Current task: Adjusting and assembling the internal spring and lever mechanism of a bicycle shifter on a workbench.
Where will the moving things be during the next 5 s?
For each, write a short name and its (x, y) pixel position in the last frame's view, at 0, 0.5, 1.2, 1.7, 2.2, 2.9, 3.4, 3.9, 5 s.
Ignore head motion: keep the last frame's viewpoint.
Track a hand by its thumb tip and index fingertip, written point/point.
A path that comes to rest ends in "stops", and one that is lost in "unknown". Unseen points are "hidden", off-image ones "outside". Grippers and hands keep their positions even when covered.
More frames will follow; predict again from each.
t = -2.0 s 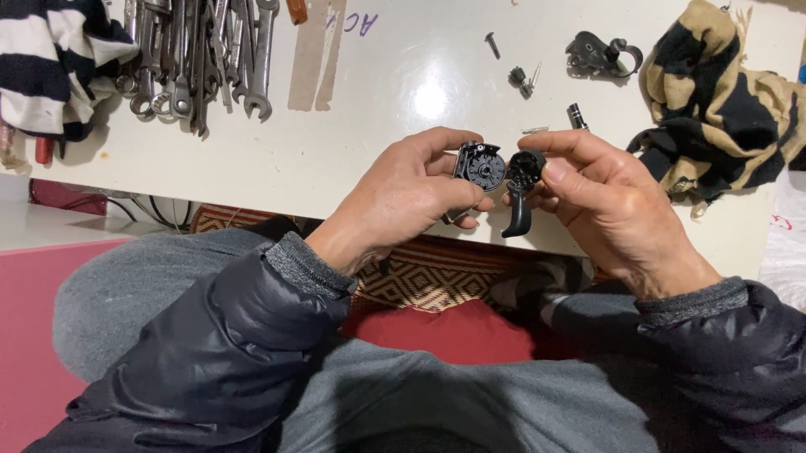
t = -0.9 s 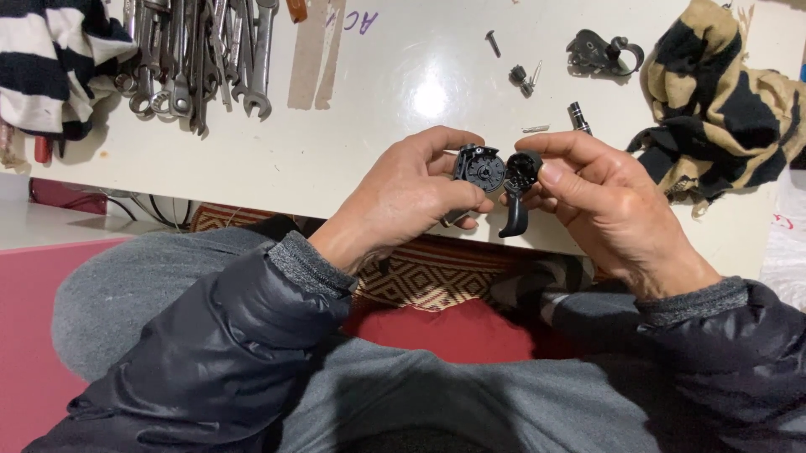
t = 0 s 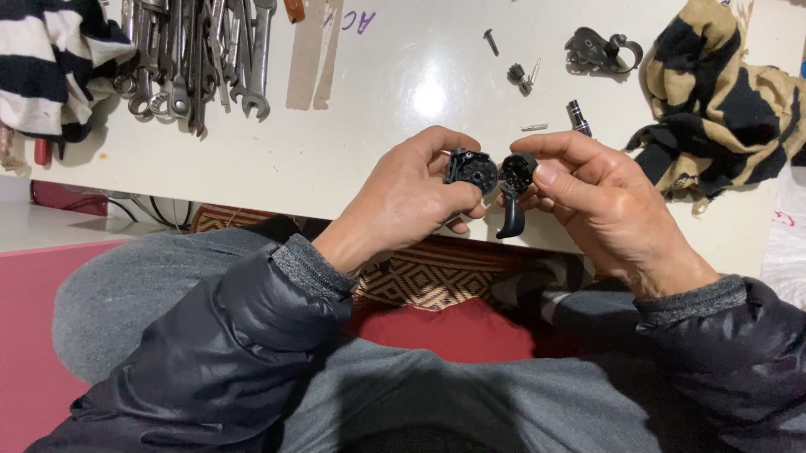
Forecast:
left hand: (475, 196)/(482, 152) (477, 180)/(483, 160) (474, 179)/(473, 167) (475, 194)/(486, 147) (474, 192)/(488, 143) (475, 178)/(492, 144) (463, 162)/(491, 146) (467, 161)/(492, 147) (470, 151)/(491, 146)

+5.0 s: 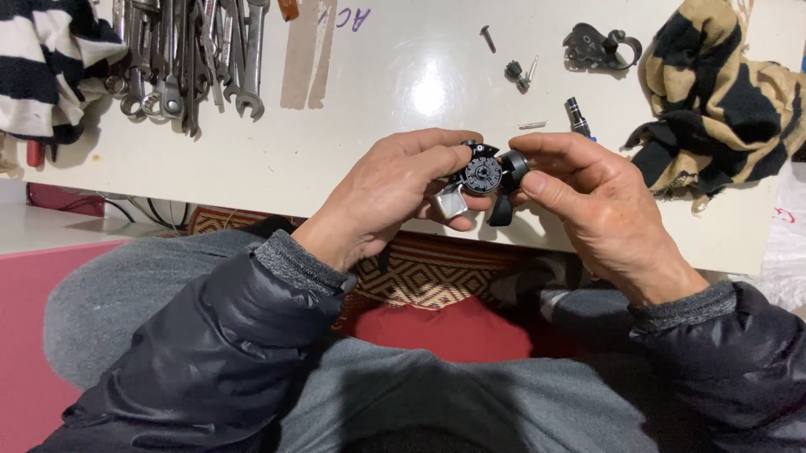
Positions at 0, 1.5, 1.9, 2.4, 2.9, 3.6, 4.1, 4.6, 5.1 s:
bicycle shifter body with silver trigger: (479, 175) (474, 175) (474, 176) (472, 177) (472, 164) (465, 186) (463, 191) stops
black shift lever with round hub: (510, 180) (508, 179) (512, 177) (509, 181) (503, 191) (495, 184) (489, 187) (484, 190) (481, 195)
left hand: (466, 150)/(487, 145) (473, 147)/(493, 146) (470, 148)/(488, 145) (474, 144)/(492, 151) (495, 172)/(486, 154) (477, 146)/(490, 170) (473, 160)/(488, 175) (464, 159)/(466, 206) (463, 168)/(484, 192)
right hand: (522, 180)/(511, 145) (513, 195)/(530, 129) (515, 192)/(534, 131) (512, 196)/(520, 160) (500, 201)/(500, 173) (500, 204)/(509, 176) (497, 204)/(503, 178) (492, 204)/(505, 175) (491, 205)/(497, 178)

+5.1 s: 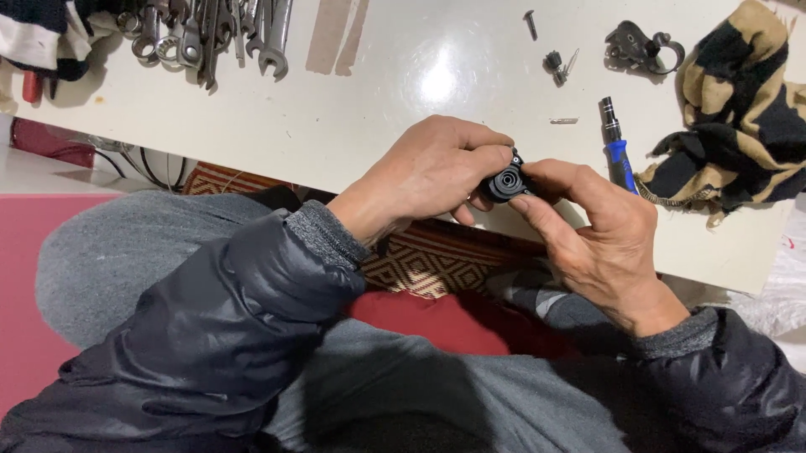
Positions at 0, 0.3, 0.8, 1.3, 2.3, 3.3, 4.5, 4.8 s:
bicycle shifter body with silver trigger: (495, 182) (499, 184) (528, 152) (533, 154) (538, 153) (542, 157) (538, 162) (538, 163)
black shift lever with round hub: (513, 184) (519, 181) (554, 170) (555, 172) (559, 170) (562, 174) stops
left hand: (503, 152)/(517, 181) (517, 143)/(522, 177) (522, 199)/(557, 157) (524, 178)/(554, 147) (527, 169)/(558, 116) (531, 171)/(566, 126) (531, 177)/(564, 129) (540, 200)/(564, 127)
right hand: (522, 196)/(532, 168) (523, 197)/(534, 166) (562, 173)/(569, 150) (562, 175)/(562, 140) (564, 177)/(572, 140) (565, 184)/(571, 142) (563, 191)/(567, 148) (560, 192)/(567, 152)

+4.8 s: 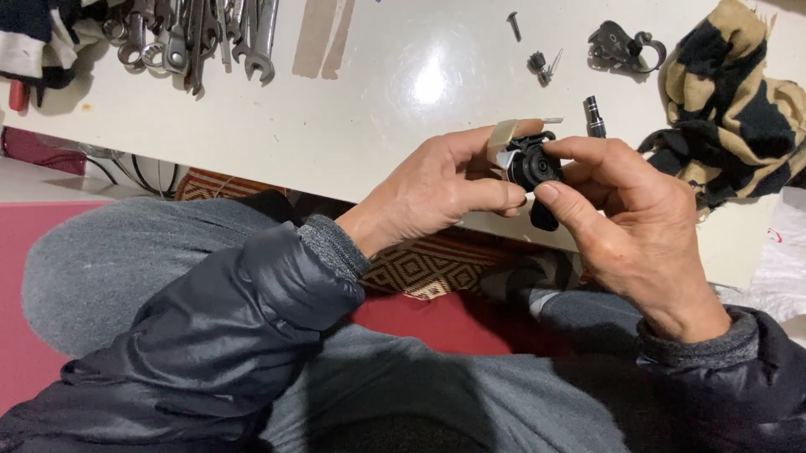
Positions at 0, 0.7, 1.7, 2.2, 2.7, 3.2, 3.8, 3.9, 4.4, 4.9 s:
bicycle shifter body with silver trigger: (520, 161) (504, 159) (511, 166) (505, 182) (501, 187) (499, 189) (493, 189) (493, 190) (488, 158) (511, 154)
black shift lever with round hub: (540, 175) (531, 175) (537, 177) (519, 191) (515, 195) (513, 197) (514, 195) (514, 195) (533, 150) (563, 152)
left hand: (522, 198)/(544, 126) (525, 173)/(537, 135) (527, 184)/(546, 141) (501, 197)/(517, 165) (502, 206)/(511, 178) (500, 207)/(509, 181) (515, 194)/(516, 183) (513, 196)/(512, 186) (504, 155)/(498, 137) (515, 177)/(526, 131)
right hand: (542, 189)/(548, 150) (524, 202)/(537, 154) (532, 195)/(541, 152) (519, 202)/(524, 176) (517, 207)/(519, 188) (514, 214)/(517, 189) (521, 201)/(513, 188) (520, 203)/(512, 188) (532, 180)/(563, 115) (540, 184)/(572, 113)

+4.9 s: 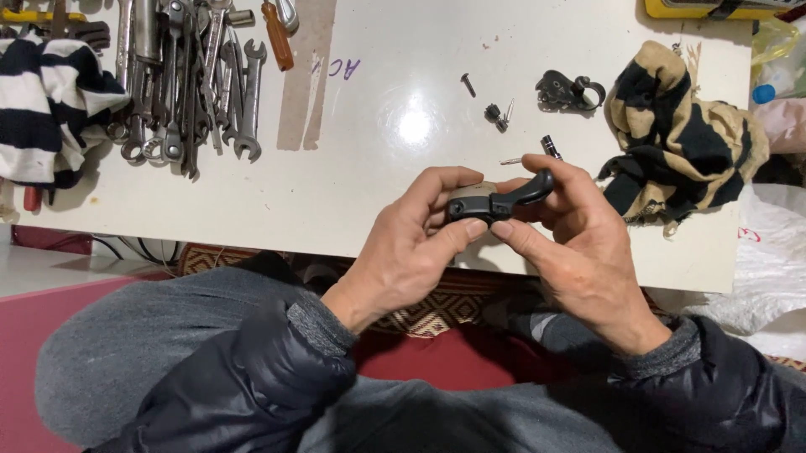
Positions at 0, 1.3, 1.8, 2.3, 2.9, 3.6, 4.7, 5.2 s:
bicycle shifter body with silver trigger: (472, 204) (499, 220) (502, 234) (484, 217) (483, 220) (483, 222) (448, 195) (436, 182)
black shift lever with round hub: (518, 198) (547, 203) (544, 204) (530, 198) (525, 205) (519, 206) (473, 171) (457, 157)
left hand: (477, 225)/(482, 182) (480, 236)/(477, 214) (489, 238)/(511, 205) (494, 237)/(491, 193) (483, 231)/(490, 186) (481, 235)/(499, 187) (443, 190)/(454, 164) (430, 172)/(440, 153)
right hand: (502, 227)/(521, 161) (508, 244)/(516, 179) (508, 238)/(510, 190) (522, 224)/(504, 169) (513, 216)/(513, 181) (527, 211)/(508, 174) (580, 143)/(570, 136) (574, 128)/(573, 117)

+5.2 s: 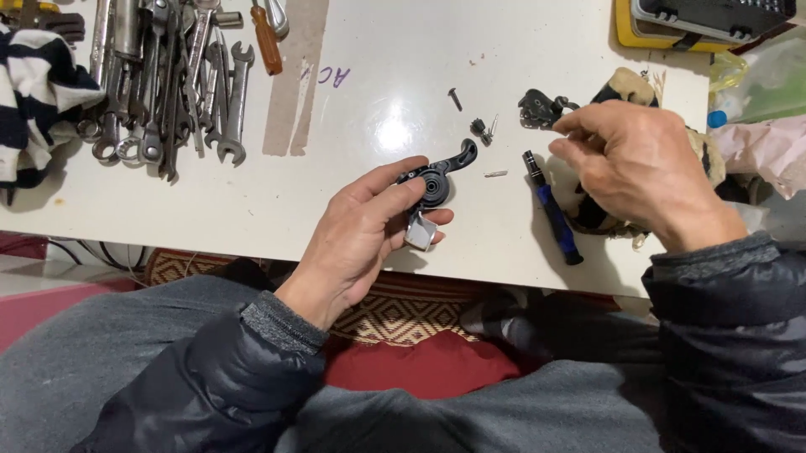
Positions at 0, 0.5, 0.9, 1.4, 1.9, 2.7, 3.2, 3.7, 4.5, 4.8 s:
bicycle shifter body with silver trigger: (427, 193) (420, 188) (424, 191) (430, 193) (440, 176) (474, 180) (477, 185) (457, 215) (458, 221) (454, 207)
black shift lever with round hub: (448, 169) (442, 163) (448, 167) (457, 168) (483, 148) (517, 151) (529, 158) (503, 179) (484, 171) (475, 157)
left hand: (422, 182)/(430, 163) (415, 178)/(422, 158) (421, 182)/(429, 161) (428, 189)/(437, 160) (438, 195)/(426, 142) (443, 196)/(466, 164) (493, 225)/(478, 163) (457, 222)/(449, 195) (455, 222)/(465, 214) (458, 208)/(462, 208)
right hand: (557, 145)/(555, 134) (517, 140)/(517, 122) (447, 194)/(449, 132) (447, 195)/(454, 126) (472, 180)/(449, 140) (490, 179)/(470, 133) (499, 179)/(489, 134) (466, 216)/(461, 162) (471, 208)/(463, 148) (477, 207)/(463, 130)

